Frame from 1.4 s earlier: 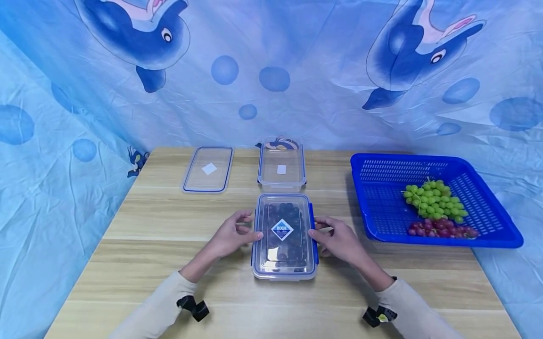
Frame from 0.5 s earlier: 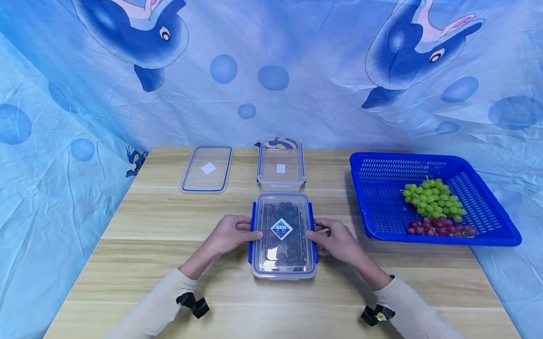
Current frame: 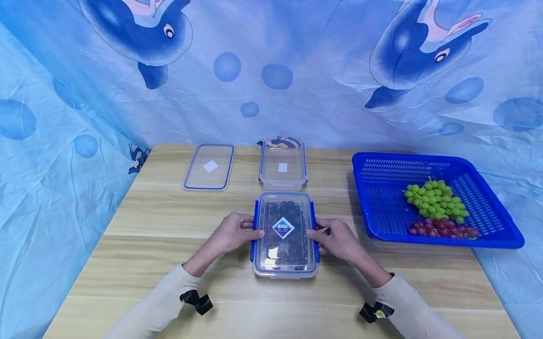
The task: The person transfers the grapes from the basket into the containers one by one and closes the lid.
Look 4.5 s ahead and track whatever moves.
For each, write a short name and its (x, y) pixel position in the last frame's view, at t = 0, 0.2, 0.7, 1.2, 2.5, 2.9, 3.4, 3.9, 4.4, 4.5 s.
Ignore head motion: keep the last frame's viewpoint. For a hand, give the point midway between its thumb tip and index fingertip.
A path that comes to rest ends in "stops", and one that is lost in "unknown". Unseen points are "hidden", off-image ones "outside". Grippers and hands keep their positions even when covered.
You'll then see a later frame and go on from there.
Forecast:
left hand: (258, 230) (258, 229) (254, 227) (252, 224) (260, 158) (263, 164) stops
right hand: (306, 227) (305, 227) (307, 227) (307, 227) (327, 192) (353, 175) (404, 162) (432, 172) (430, 187) (429, 189)

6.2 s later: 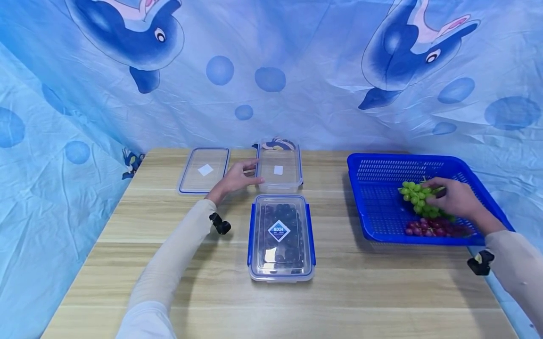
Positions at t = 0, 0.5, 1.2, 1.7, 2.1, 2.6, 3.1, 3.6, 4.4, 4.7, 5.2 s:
green grape bunch: (421, 200) (425, 186) (380, 159) (330, 146) (298, 144) (278, 150) (271, 155) stops
right hand: (422, 196) (431, 180) (387, 151) (335, 136) (302, 137) (279, 143) (271, 148) (270, 152) (286, 124) (323, 121) (399, 142)

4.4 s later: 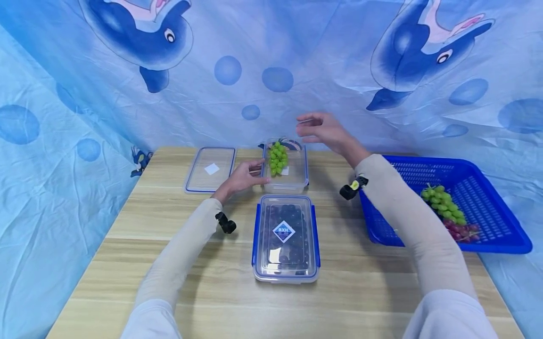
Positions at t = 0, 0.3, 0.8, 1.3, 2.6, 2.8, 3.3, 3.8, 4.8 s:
green grape bunch: (442, 203) (442, 203) (442, 203) (442, 203) (442, 201) (441, 201) (441, 201) (450, 192) (378, 151)
right hand: (293, 124) (330, 121) (408, 143) (447, 181) (446, 201) (444, 202) (443, 204) (453, 190) (375, 148)

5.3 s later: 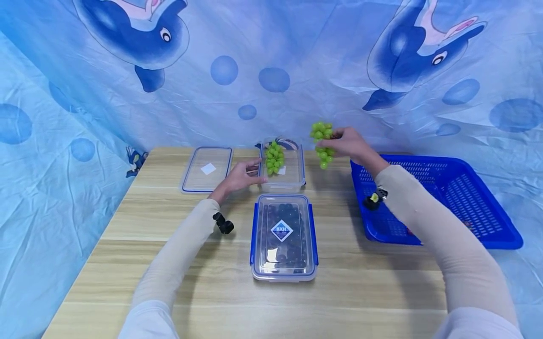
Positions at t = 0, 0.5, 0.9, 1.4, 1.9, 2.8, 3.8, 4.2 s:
green grape bunch: (323, 144) (297, 144) (291, 150) (289, 157) (290, 157) (297, 162) stops
right hand: (317, 141) (294, 144) (288, 147) (287, 148) (288, 146) (321, 140) (431, 207) (437, 221)

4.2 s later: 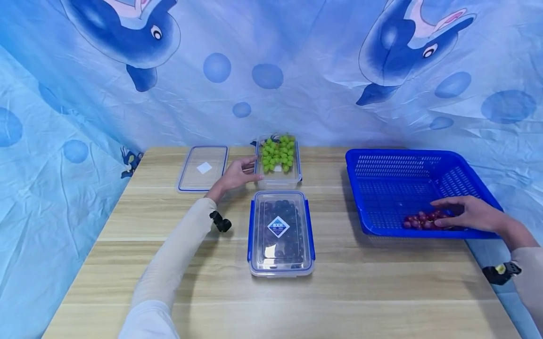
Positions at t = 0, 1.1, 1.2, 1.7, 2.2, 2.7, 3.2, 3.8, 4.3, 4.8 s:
red grape bunch: (432, 220) (432, 216) (433, 212) (420, 185) (370, 156) (313, 145) (279, 150) (275, 165) (273, 172) (274, 174)
right hand: (432, 214) (435, 216) (437, 212) (426, 183) (374, 152) (313, 141) (277, 147) (273, 166) (269, 175) (259, 168)

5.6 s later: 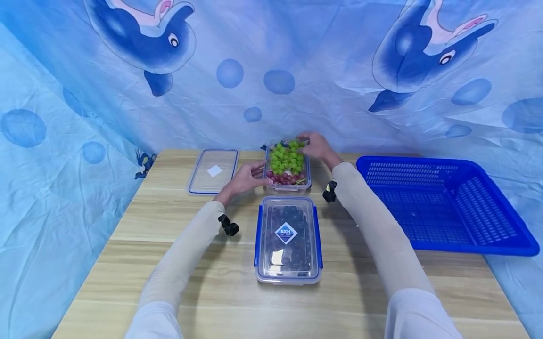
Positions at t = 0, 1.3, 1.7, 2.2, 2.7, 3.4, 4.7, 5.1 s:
small clear lid with blue rim: (214, 171) (214, 171) (214, 171) (214, 171) (214, 171) (214, 162) (285, 138) (289, 132)
left hand: (263, 171) (239, 154) (201, 142) (189, 150) (190, 162) (185, 159) (256, 140) (260, 135)
right hand: (292, 144) (281, 135) (245, 132) (219, 147) (225, 162) (231, 157) (304, 136) (307, 132)

